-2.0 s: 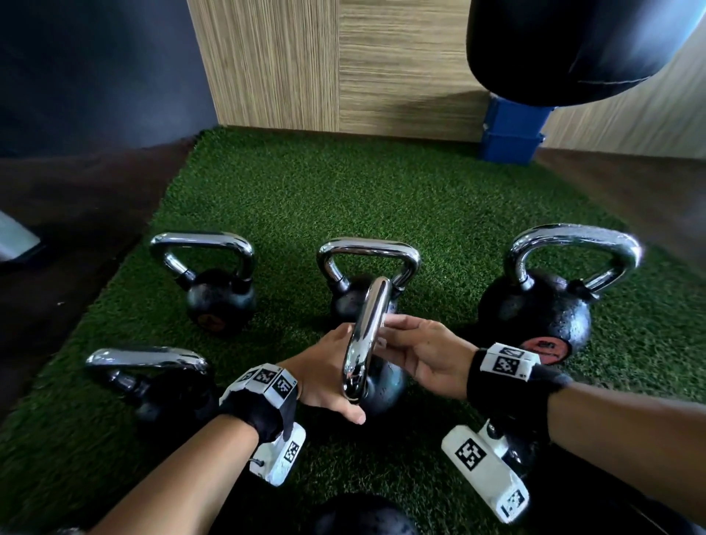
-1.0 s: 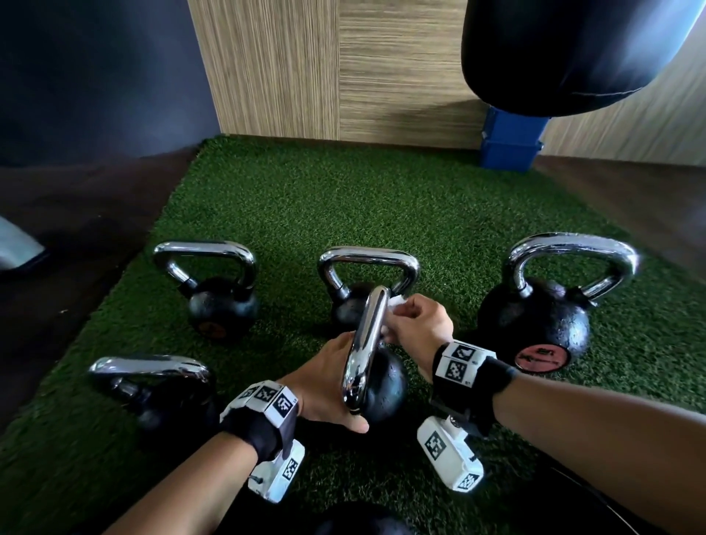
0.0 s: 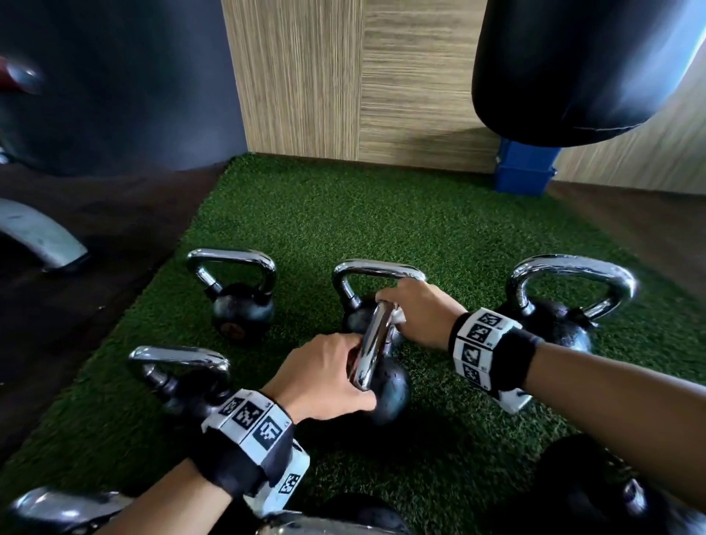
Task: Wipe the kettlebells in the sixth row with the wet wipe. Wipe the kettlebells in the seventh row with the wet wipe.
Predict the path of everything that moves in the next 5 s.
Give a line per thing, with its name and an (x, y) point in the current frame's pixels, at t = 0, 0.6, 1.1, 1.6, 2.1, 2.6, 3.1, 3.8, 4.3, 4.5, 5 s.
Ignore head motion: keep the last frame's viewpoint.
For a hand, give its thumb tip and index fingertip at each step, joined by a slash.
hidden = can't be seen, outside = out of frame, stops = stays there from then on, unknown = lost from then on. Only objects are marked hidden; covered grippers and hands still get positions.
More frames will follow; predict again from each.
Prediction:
white wet wipe: (397, 314) (424, 350) (420, 354) (413, 380) (435, 490) outside outside outside outside outside outside
black kettlebell with chrome handle: (351, 521) (351, 521) (351, 521) (351, 521) (351, 521) outside outside outside outside outside outside
left hand: (376, 398)/(369, 362) (330, 368)/(354, 333) (331, 366)/(365, 331) (260, 398)/(309, 369) (254, 524)/(289, 416) outside/(345, 522) outside/(339, 505) outside/(336, 500) outside/(336, 502) outside/(335, 500) outside/(339, 501)
right hand: (405, 317)/(374, 295) (419, 351)/(438, 347) (423, 350)/(447, 355) (416, 382)/(396, 385) (435, 473)/(431, 497) outside/(389, 511) outside outside outside outside outside

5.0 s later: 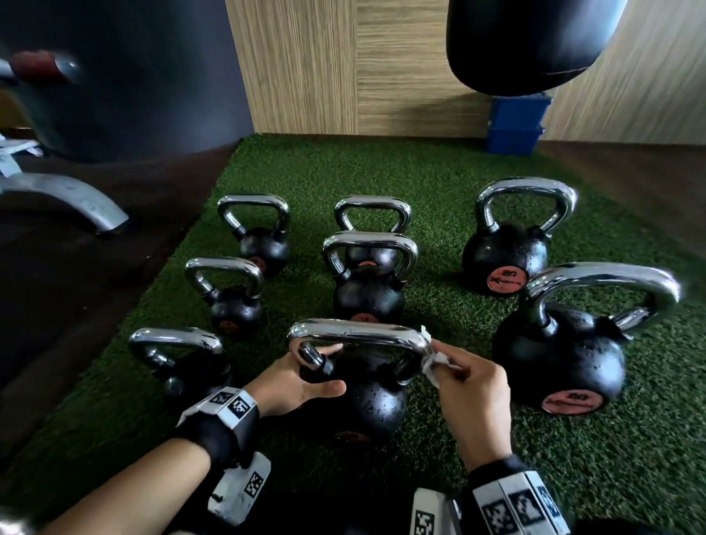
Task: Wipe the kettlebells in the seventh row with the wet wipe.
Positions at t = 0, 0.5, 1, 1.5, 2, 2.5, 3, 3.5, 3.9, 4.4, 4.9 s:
white wet wipe: (432, 360) (442, 375) (368, 317) (351, 317) (347, 328) (308, 327) (295, 369) (320, 342) (345, 328) (348, 294) (353, 318)
left hand: (345, 387)/(343, 345) (290, 412)/(299, 374) (354, 289)/(372, 283) (348, 301)/(357, 282) (351, 320)/(355, 306) (306, 323)/(314, 308) (290, 364)/(301, 365) (325, 334)/(319, 348) (348, 334)/(349, 339) (349, 303)/(354, 304) (349, 326)/(351, 318)
right hand: (431, 363)/(431, 340) (435, 373)/(438, 360) (373, 324)/(398, 285) (372, 320)/(390, 290) (382, 381)/(392, 365) (383, 381)/(393, 365) (383, 380)/(394, 372) (392, 430)/(401, 411) (383, 380)/(395, 346) (364, 373)/(382, 342) (364, 373)/(379, 343)

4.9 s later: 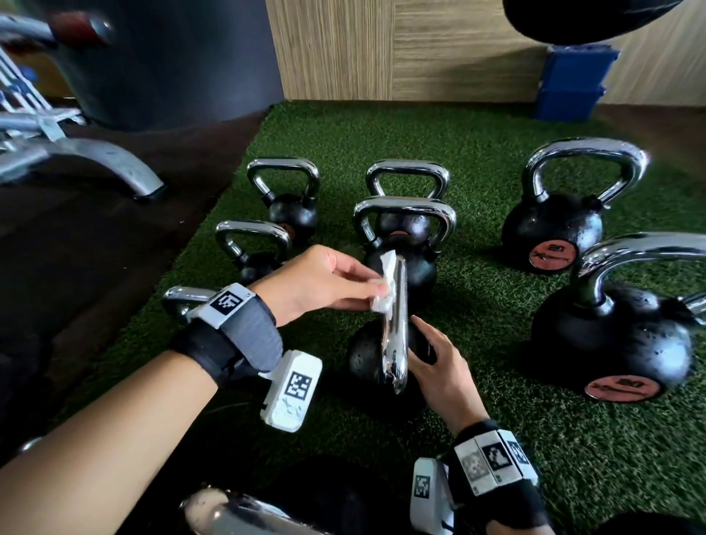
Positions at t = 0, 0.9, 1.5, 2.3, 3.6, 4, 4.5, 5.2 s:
white wet wipe: (385, 285) (371, 387) (376, 290) (419, 302) (407, 268) (389, 331) (373, 387) (376, 379)
left hand: (381, 292)/(383, 285) (377, 386)/(379, 373) (377, 298)/(377, 271) (419, 405)/(418, 329) (389, 395)/(388, 375) (388, 402)/(416, 381) (366, 392)/(366, 376) (390, 405)/(422, 349)
right hand: (394, 343)/(409, 313) (395, 345)/(409, 316) (407, 299)/(407, 278) (423, 298)/(421, 288) (417, 296)/(401, 280) (392, 343)/(379, 331) (373, 387)/(381, 370) (383, 366)/(360, 359)

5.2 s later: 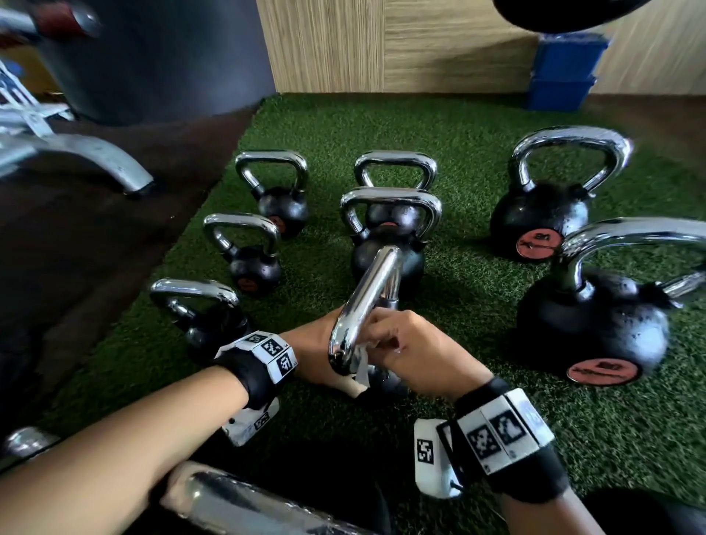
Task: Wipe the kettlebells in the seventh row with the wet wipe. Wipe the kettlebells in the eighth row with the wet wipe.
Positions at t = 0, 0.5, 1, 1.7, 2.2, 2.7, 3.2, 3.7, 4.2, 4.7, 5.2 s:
white wet wipe: (360, 366) (361, 331) (383, 302) (397, 269) (391, 295) (404, 301) (418, 308) (432, 339) outside outside outside
black kettlebell with chrome handle: (372, 329) (373, 330) (372, 333) (375, 330) (375, 330) (375, 332) (370, 345) (363, 358) stops
black kettlebell with chrome handle: (292, 502) (292, 502) (292, 502) (292, 502) (292, 502) (292, 502) (292, 502) (292, 502) outside outside outside
left hand: (374, 391)/(404, 336) (366, 387)/(399, 344) (361, 385)/(364, 360) (364, 382)/(361, 367) (362, 399)/(379, 336) (380, 376)/(359, 314) (307, 328)/(381, 278) (271, 285)/(320, 254) outside/(244, 439) outside/(273, 478) outside/(273, 474)
right hand: (366, 353)/(343, 347) (362, 340)/(344, 323) (366, 324)/(387, 295) (393, 281)/(404, 277) (390, 278)/(399, 290) (390, 272)/(376, 239) (426, 307)/(430, 302) (421, 341)/(426, 288) outside/(221, 482) outside outside

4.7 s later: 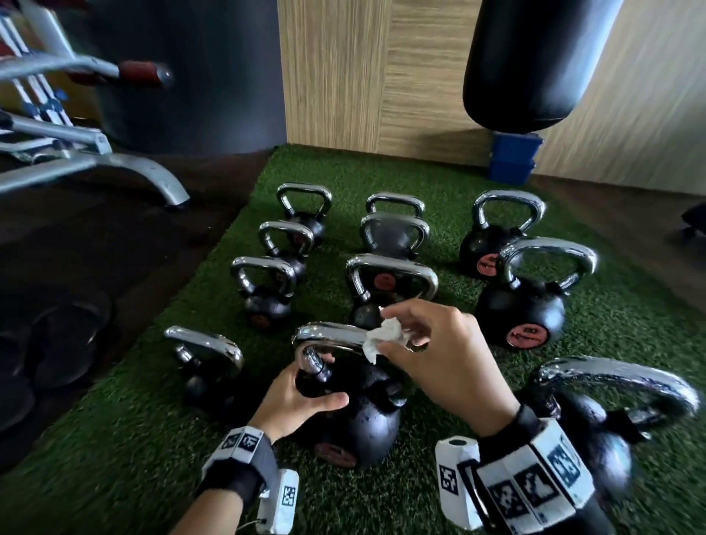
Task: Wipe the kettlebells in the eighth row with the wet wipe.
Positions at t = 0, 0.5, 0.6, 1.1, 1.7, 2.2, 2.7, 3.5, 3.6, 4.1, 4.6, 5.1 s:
white wet wipe: (383, 338) (384, 340) (403, 342) (425, 370) (432, 398) (378, 309) (364, 337) (290, 334) (286, 348) (296, 356) (324, 330) (349, 307)
left hand: (346, 402)/(332, 363) (344, 400)/(331, 364) (344, 400)/(331, 363) (346, 401)/(330, 361) (284, 366)/(291, 318) (366, 305)/(377, 292) (360, 335)/(368, 311) (282, 337)/(295, 319) (279, 352)/(296, 342) (311, 360)/(305, 360) (347, 325)/(343, 340) (358, 306)/(358, 308)
right hand: (378, 347)/(381, 313) (392, 343)/(380, 332) (402, 348)/(396, 340) (426, 382)/(428, 363) (430, 404)/(432, 387) (377, 313)/(405, 282) (385, 415)/(395, 398) (378, 405)/(392, 397) (378, 405)/(395, 398) (389, 424)/(405, 405) (377, 407)/(365, 404) (354, 366)/(371, 346)

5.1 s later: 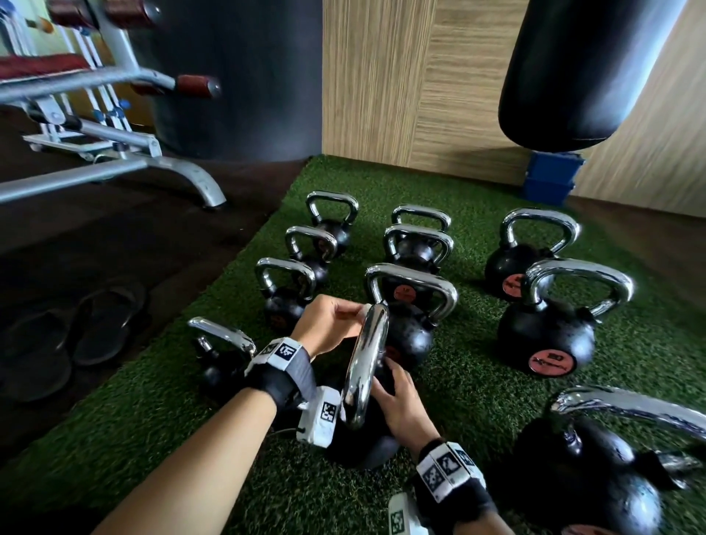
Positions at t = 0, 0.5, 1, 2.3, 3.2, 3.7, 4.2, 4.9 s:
white wet wipe: (363, 314) (361, 322) (349, 351) (371, 319) (388, 327) (383, 326) (379, 385) (372, 409)
left hand: (372, 314)/(372, 316) (358, 317)/(367, 307) (349, 352)/(356, 343) (357, 316)/(367, 319) (359, 371)/(362, 368) (364, 364)/(363, 366) (375, 384)/(367, 381) (372, 390)/(356, 373)
right hand: (363, 374)/(383, 356) (366, 374)/(386, 356) (366, 374)/(382, 361) (372, 329)/(380, 305) (384, 323)/(392, 314) (387, 334)/(385, 319) (372, 388)/(377, 367) (368, 415)/(363, 399)

